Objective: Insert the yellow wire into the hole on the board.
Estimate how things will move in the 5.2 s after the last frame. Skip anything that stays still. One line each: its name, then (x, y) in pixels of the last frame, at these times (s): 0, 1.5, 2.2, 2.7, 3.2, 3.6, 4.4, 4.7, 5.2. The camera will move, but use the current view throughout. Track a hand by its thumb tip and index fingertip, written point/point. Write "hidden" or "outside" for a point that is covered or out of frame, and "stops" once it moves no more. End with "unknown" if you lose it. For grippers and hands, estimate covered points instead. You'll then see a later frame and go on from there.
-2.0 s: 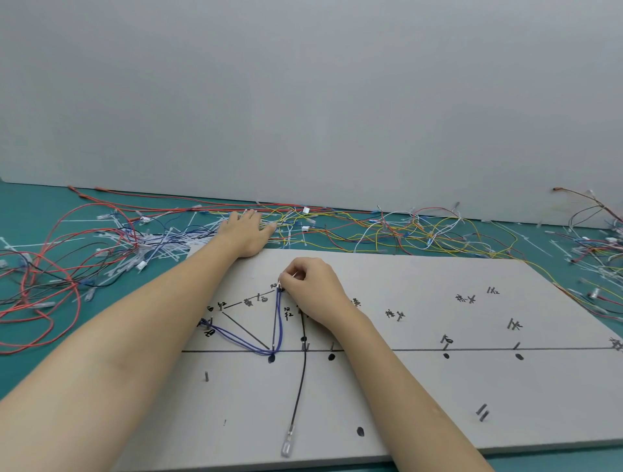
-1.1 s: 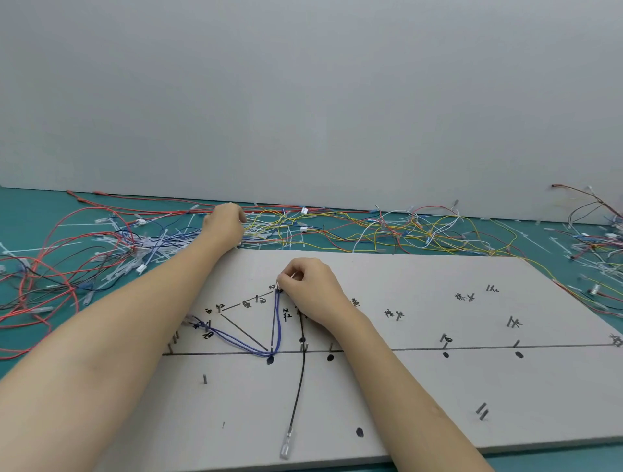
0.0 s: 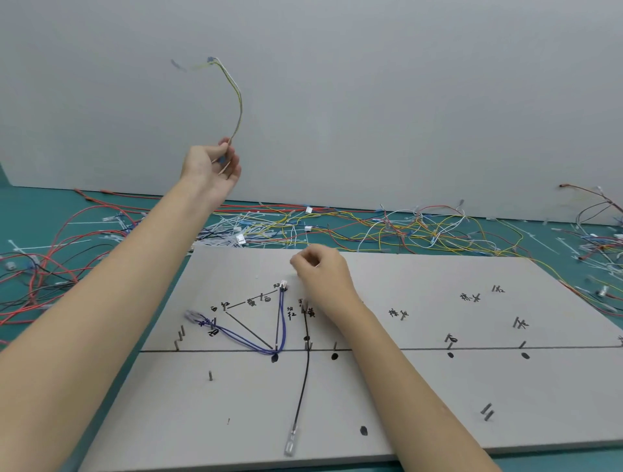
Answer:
yellow and white wire pair with blue connectors: (239, 102) (260, 254) (251, 282) (259, 282) (260, 302) (260, 304) (254, 308) (250, 320) (267, 344)
left hand: (227, 150)/(231, 139) (270, 228)/(268, 230) (260, 280)/(262, 278) (245, 284)/(251, 280) (250, 310)/(254, 313) (248, 311)/(253, 313) (264, 313)/(269, 319) (252, 315)/(275, 317) (266, 317)/(276, 319)
right hand: (296, 258)/(292, 268) (263, 236)/(232, 284) (298, 269)/(283, 286) (307, 287)/(307, 300) (292, 307)/(285, 311) (286, 335)/(285, 343) (260, 361)/(250, 368) (258, 360)/(252, 369) (248, 321)/(246, 364)

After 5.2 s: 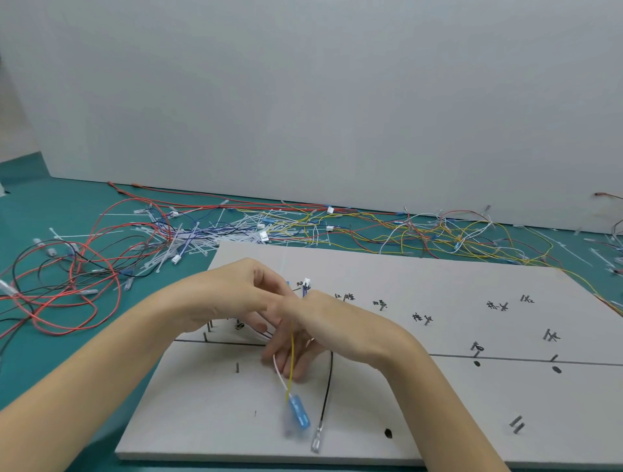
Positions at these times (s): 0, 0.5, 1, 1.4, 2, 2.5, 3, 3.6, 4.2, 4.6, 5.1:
yellow and white wire pair with blue connectors: (292, 341) (297, 343) (297, 341) (291, 339) (300, 339) (291, 331) (296, 334) (295, 336) (300, 320) (306, 321) (304, 338)
left hand: (291, 314)/(301, 316) (277, 321)/(284, 319) (259, 352)/(297, 307) (275, 383)/(292, 327) (285, 385)/(304, 308) (294, 337)/(298, 318) (282, 345)/(289, 303) (283, 329)/(274, 319) (273, 339)/(269, 334) (275, 346)/(275, 347) (268, 347)/(270, 350)
right hand: (276, 316)/(271, 359) (285, 333)/(273, 359) (287, 328)/(270, 356) (286, 327)/(272, 350) (286, 324)/(271, 352) (294, 319)/(272, 357) (295, 322)/(268, 358) (294, 320)/(270, 344) (293, 342)/(282, 356) (289, 350)/(291, 330) (279, 323)/(276, 339)

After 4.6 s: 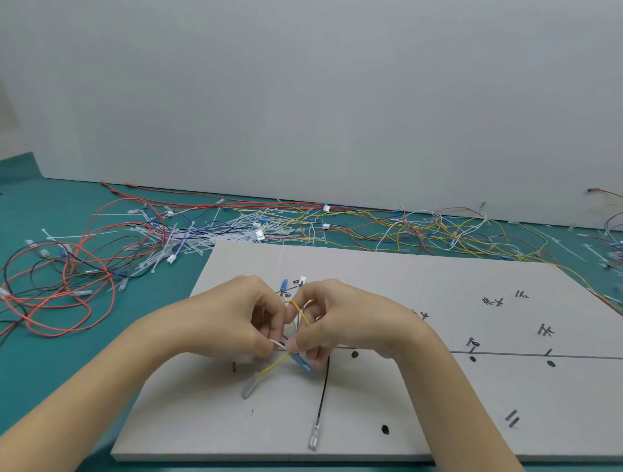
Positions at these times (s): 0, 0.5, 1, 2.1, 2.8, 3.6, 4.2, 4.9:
yellow and white wire pair with blue connectors: (303, 319) (300, 336) (293, 331) (292, 333) stops
left hand: (272, 345)/(271, 346) (264, 346)/(267, 348) (259, 341)/(267, 339) (234, 313)/(240, 306) (266, 318)/(297, 323) (279, 364)/(280, 350) (245, 316)/(244, 321) (232, 313)/(239, 307)
right hand: (285, 348)/(288, 328) (275, 321)/(273, 337) (304, 338)/(310, 360) (316, 360)/(322, 380) (319, 346)/(328, 356) (334, 326)/(350, 330) (344, 327)/(352, 330) (341, 328)/(351, 331)

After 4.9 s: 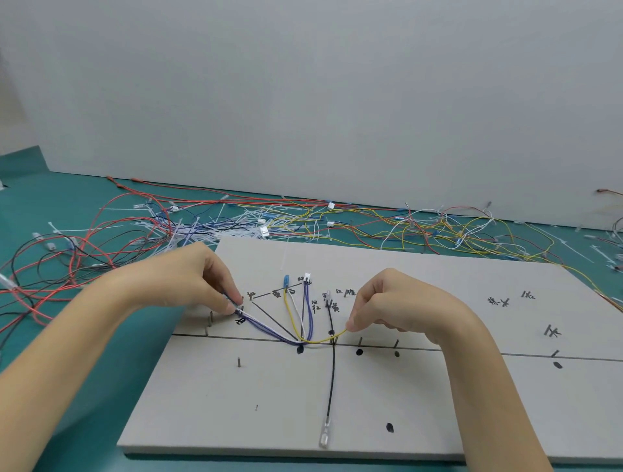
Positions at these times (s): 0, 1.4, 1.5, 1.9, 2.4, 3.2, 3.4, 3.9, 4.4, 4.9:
yellow and white wire pair with blue connectors: (298, 333) (297, 334) (296, 334) (297, 334) (298, 333) (297, 333) (297, 333) (298, 333) (316, 341) (322, 344)
left hand: (237, 309)/(244, 303) (256, 301)/(256, 302) (249, 298)/(250, 301) (243, 307)/(234, 309) (233, 299)/(240, 297) (249, 302)/(245, 304) (254, 296)/(250, 299) (280, 288)/(273, 294) (320, 342)/(318, 342) (325, 344)/(334, 347)
right hand: (346, 326)/(356, 329) (348, 329)/(358, 332) (349, 330)/(359, 333) (348, 329)/(358, 331) (349, 328)/(357, 330) (347, 327)/(357, 330) (347, 327)/(357, 329) (349, 327)/(358, 329) (348, 327)/(359, 333) (340, 301)/(351, 308)

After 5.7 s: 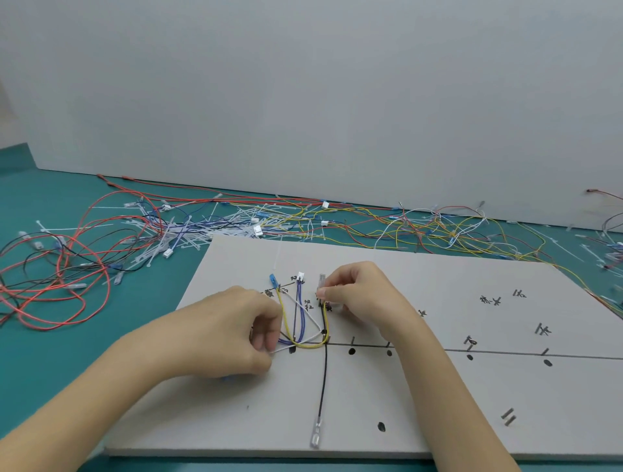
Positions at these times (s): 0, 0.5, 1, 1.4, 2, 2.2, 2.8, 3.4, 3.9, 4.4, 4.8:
left hand: (262, 355)/(271, 347) (237, 362)/(241, 361) (226, 323)/(236, 327) (232, 307)/(239, 305) (226, 310)/(235, 309) (217, 313)/(234, 314) (230, 302)/(243, 309) (243, 307)/(244, 297) (241, 303)/(233, 290) (240, 300)/(229, 293) (242, 300)/(231, 297)

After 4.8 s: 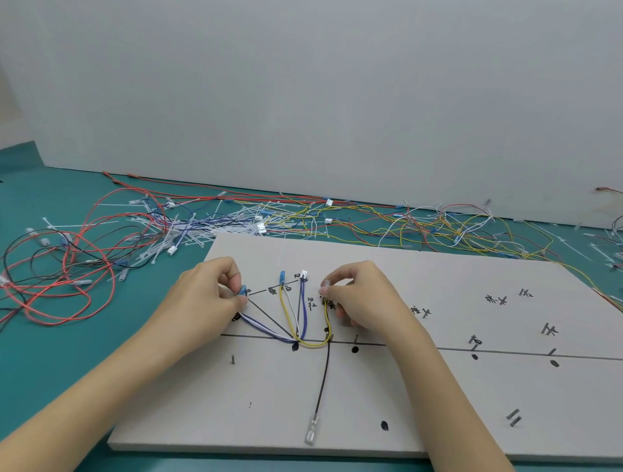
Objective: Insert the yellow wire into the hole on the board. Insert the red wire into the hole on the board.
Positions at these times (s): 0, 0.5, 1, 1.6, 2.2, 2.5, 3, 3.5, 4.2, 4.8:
left hand: (245, 297)/(235, 294) (243, 302)/(234, 299) (233, 302)/(257, 307) (213, 265)/(233, 268) (269, 273)/(271, 269) (263, 242)/(268, 241) (234, 220)/(223, 212) (226, 209)/(222, 202) (228, 211)/(222, 194) (228, 208)/(211, 206)
right hand: (323, 285)/(322, 290) (322, 286)/(320, 292) (324, 286)/(318, 293) (339, 267)/(330, 274) (335, 280)/(327, 287) (328, 283)/(324, 290) (330, 284)/(324, 287) (335, 285)/(325, 285) stops

